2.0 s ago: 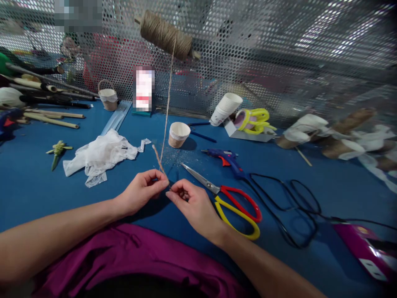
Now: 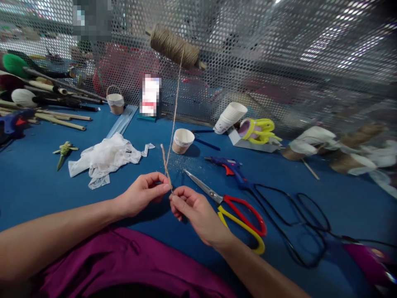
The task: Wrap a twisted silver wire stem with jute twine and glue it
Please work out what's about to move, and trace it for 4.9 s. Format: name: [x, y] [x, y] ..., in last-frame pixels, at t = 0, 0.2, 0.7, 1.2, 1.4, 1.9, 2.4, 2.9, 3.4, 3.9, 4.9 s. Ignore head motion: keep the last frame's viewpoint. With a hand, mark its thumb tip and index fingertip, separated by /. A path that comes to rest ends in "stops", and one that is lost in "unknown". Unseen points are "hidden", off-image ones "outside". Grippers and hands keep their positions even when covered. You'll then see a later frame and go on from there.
twine-wrapped wire stem: [167, 169] [167, 171] [166, 170] [169, 170] [171, 170] [166, 170] [169, 170] [169, 170] [169, 169] [166, 169] [190, 211]
jute twine strand: [175, 116] [173, 116] [174, 115] [174, 116] [174, 117] [167, 118] [172, 116] [173, 116] [174, 117] [173, 117] [177, 128]
left hand: [173, 185]/[167, 189] [173, 186]/[167, 190] [172, 186]/[168, 190] [174, 188]/[169, 192] [174, 189]/[168, 192] [172, 188]/[168, 191] [174, 189]/[168, 193] [173, 189]/[169, 193] [175, 192]/[170, 194] [175, 188]/[168, 192] [188, 232]/[179, 230]
right hand: [170, 197]/[173, 202] [169, 199]/[173, 201] [171, 197]/[174, 202] [168, 198]/[170, 202] [168, 197]/[169, 202] [170, 197]/[171, 202] [169, 198]/[170, 204] [170, 197]/[172, 203] [169, 199]/[171, 207] [168, 199]/[173, 203] [173, 148]/[168, 145]

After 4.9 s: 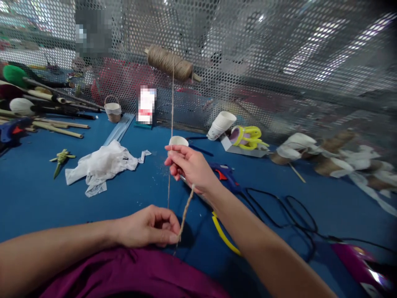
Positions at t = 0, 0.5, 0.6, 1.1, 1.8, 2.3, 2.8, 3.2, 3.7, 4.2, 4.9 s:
twine-wrapped wire stem: [185, 215] [171, 179] [166, 174] stops
jute twine strand: [172, 137] [147, 141] [155, 141] [153, 140] [154, 140] [153, 141] [154, 141] [153, 140] stops
left hand: [183, 236]/[175, 235] [174, 199]/[168, 201] [171, 191]/[166, 193] [170, 193]/[166, 196] [172, 195]/[166, 198] [170, 197]/[166, 198] [171, 193]/[165, 198] [171, 194]/[166, 198] [170, 197]/[166, 200] [169, 193]/[165, 197] [170, 193]/[165, 195]

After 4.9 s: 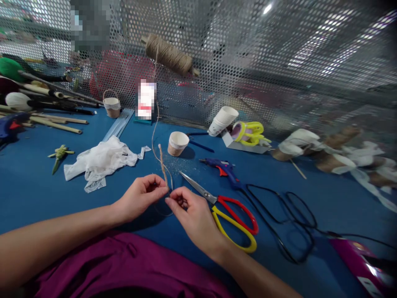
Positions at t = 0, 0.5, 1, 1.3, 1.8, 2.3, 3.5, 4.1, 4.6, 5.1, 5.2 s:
right hand: [167, 198]/[170, 204] [167, 202]/[173, 205] [169, 197]/[169, 202] [169, 197]/[169, 202] [167, 198]/[168, 201] [168, 196]/[170, 201] [168, 189]/[170, 194] [169, 192]/[171, 200] [168, 190]/[172, 196] stops

